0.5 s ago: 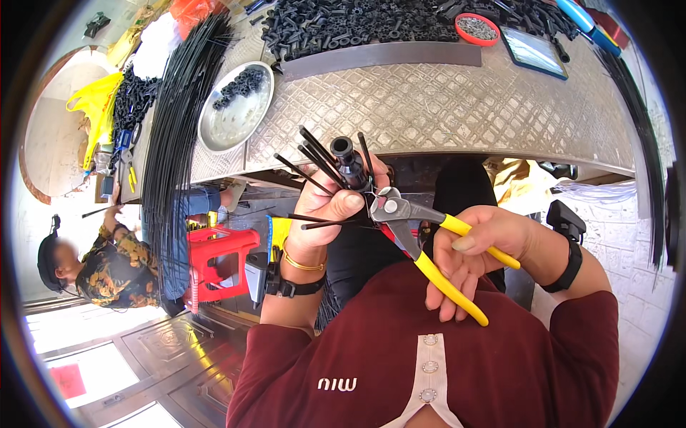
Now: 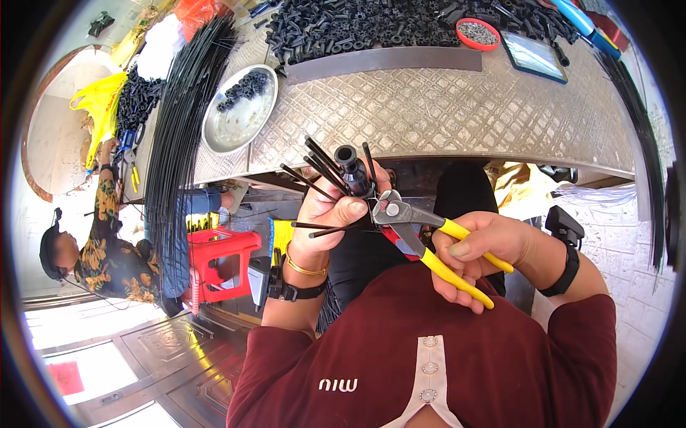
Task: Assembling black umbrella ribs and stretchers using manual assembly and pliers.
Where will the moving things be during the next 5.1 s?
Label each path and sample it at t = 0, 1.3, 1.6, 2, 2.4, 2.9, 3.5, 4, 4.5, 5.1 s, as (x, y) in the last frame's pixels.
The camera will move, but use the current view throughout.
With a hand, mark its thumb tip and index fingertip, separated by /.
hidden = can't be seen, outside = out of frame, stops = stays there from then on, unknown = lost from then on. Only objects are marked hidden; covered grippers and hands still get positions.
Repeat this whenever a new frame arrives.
black umbrella rib assembly: (359, 195) (316, 190) (312, 197) (303, 204) (304, 203) (304, 199) (306, 198) (305, 198) (301, 204) (299, 215)
yellow-handled pliers: (432, 236) (512, 120) stops
left hand: (360, 212)/(380, 178) (302, 194)/(324, 151) (305, 204)/(314, 165) (288, 213)/(299, 171) (289, 209)/(299, 167) (298, 201)/(296, 170) (310, 203)/(301, 174) (295, 208)/(304, 172) (290, 220)/(309, 181) (300, 239)/(314, 204)
right hand: (454, 248)/(458, 266) (465, 159)/(473, 141) (345, 205)/(351, 192) (338, 211)/(345, 201) (338, 212)/(343, 198) (335, 207)/(338, 190) (338, 203)/(343, 188) (338, 212)/(344, 193) (337, 217)/(345, 203) (333, 224)/(343, 216)

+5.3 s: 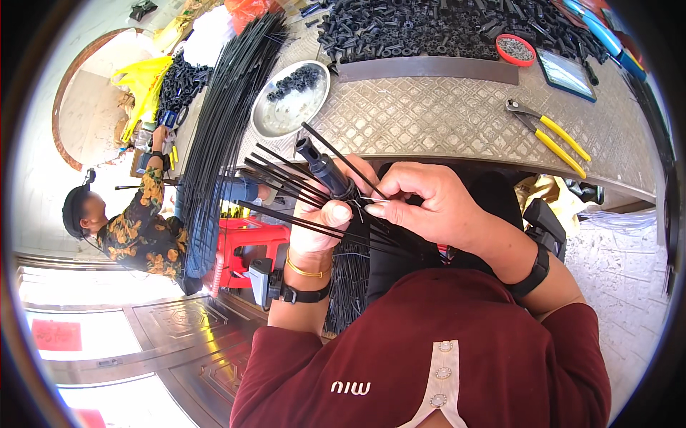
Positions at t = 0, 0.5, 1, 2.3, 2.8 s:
black umbrella rib assembly: (347, 196) (347, 202) (346, 194) (337, 178) (341, 177)
left hand: (344, 214)/(361, 187) (354, 226)/(360, 194) (366, 208)/(363, 182) (361, 182)/(346, 163) (363, 188)/(349, 161)
right hand: (376, 210)/(385, 204) (383, 219)/(390, 209) (376, 206)/(388, 196) (370, 199)/(373, 192) (374, 197)/(373, 191)

